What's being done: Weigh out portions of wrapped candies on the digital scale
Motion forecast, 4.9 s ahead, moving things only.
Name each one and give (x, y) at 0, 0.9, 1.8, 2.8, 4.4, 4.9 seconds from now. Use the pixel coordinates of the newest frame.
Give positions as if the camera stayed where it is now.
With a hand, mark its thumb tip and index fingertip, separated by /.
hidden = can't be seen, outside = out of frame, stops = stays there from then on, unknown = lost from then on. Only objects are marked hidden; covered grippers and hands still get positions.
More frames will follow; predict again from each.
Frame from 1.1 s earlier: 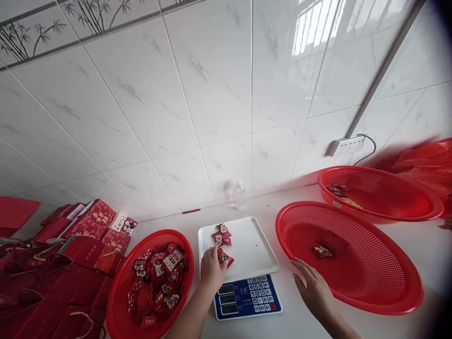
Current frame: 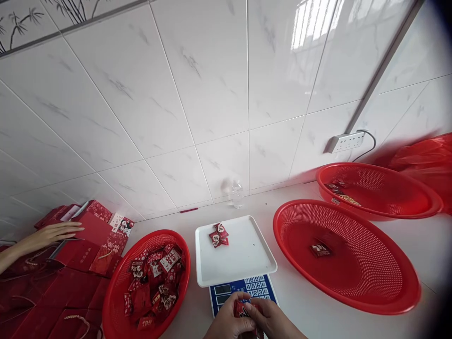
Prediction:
small red gift box: hidden (139, 235) (139, 235) (139, 235) (126, 229) (122, 225)
red candy packet with white lettering: (244, 312) (260, 323) (298, 260) stops
small red candy packet: (224, 240) (224, 240) (223, 242) (231, 250) stops
left hand: (258, 321)/(250, 300) (256, 298)/(255, 311) (221, 255)/(218, 235) (154, 235)/(157, 238) (123, 228)/(119, 222) (114, 230)/(117, 221)
right hand: (243, 299)/(244, 319) (262, 306)/(265, 332) (287, 269)/(282, 265) (261, 267)/(258, 266) unknown

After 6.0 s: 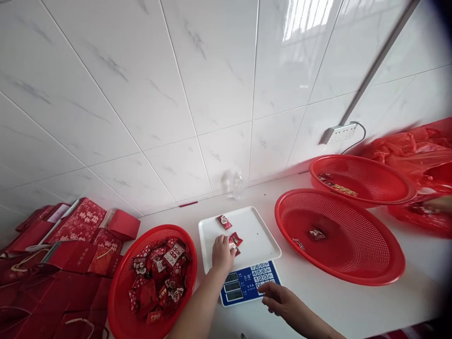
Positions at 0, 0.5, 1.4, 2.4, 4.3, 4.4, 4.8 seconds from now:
dark red candy packet with white label: (233, 249) (224, 261) (261, 292) (306, 240) hidden hidden hidden
small red candy packet: (237, 239) (237, 239) (250, 277) hidden hidden hidden hidden
left hand: (233, 250)/(232, 239) (230, 256)/(225, 253) (256, 288)/(249, 263) (191, 310)/(187, 290) (183, 310)/(173, 278) (178, 304)/(175, 281) (168, 299)/(164, 283)
right hand: (260, 295)/(257, 294) (253, 266)/(247, 265) (253, 271)/(249, 272) (252, 236)/(249, 225) (287, 246)/(286, 239) (288, 248)/(285, 241) (289, 252)/(285, 244)

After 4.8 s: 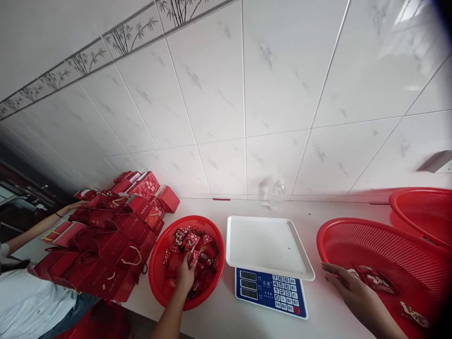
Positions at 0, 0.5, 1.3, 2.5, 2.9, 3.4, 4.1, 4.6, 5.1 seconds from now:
pink-red patterned candy packet: (194, 256) (191, 248) (227, 281) (263, 249) stops
small square red and white candy packet: hidden hidden hidden (247, 272) (246, 244) stops
dark red candy packet with cartoon print: hidden hidden hidden (244, 296) (264, 264) (262, 256) stops
red candy packet with gold lettering: hidden hidden hidden hidden hidden hidden (200, 243) (242, 286) (267, 240)
left hand: (192, 263)/(191, 251) (194, 255)/(188, 243) (229, 289)/(232, 284) (248, 263)/(246, 260) (249, 241)/(246, 235) (208, 254)/(205, 241) (205, 245)/(205, 241) (246, 274)/(248, 282) (217, 253)/(218, 252)
right hand: (325, 276)/(321, 267) (305, 275)/(301, 268) (226, 283)/(228, 289) (244, 290)/(245, 301) (269, 264)/(266, 262) (271, 265)/(268, 250) (277, 285)/(276, 276) (243, 290)/(246, 304) (266, 245)/(262, 251)

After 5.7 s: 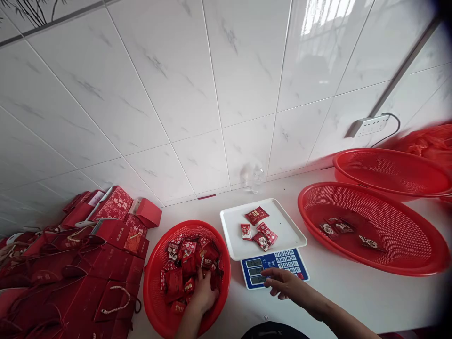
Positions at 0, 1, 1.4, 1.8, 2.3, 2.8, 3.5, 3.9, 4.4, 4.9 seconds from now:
red candy packet with cartoon print: hidden hidden hidden (221, 274) (266, 276) (266, 284) (261, 241) stops
large red candy packet with gold lettering: hidden hidden hidden hidden hidden hidden hidden hidden (207, 269) (251, 280)
left hand: (216, 292)/(212, 271) (211, 276)/(203, 267) (198, 275)/(202, 278) (222, 262)/(221, 250) (268, 275)/(262, 259) (267, 272)/(267, 276) (216, 293)/(213, 270) (212, 283)/(214, 273) (202, 268)/(202, 258) (252, 270)/(255, 271)
right hand: (264, 281)/(260, 277) (273, 289)/(268, 284) (275, 291)/(270, 285) (269, 285)/(264, 284) (268, 268)/(271, 276) (262, 268)/(264, 285) (260, 244)/(258, 233) (270, 288)/(265, 283) (269, 290)/(263, 285) (254, 286)/(257, 290)

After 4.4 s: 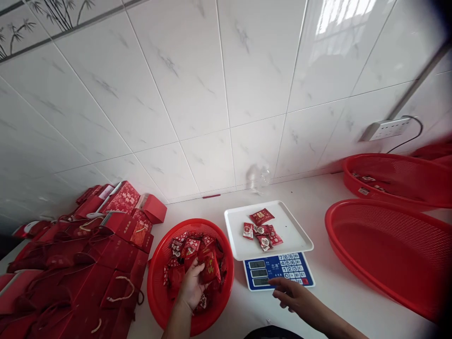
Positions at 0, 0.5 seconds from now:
large red candy packet with gold lettering: (209, 266) (253, 279)
left hand: (204, 264)/(204, 255) (255, 270)/(258, 271)
right hand: (271, 291)/(265, 285) (256, 285)/(258, 290)

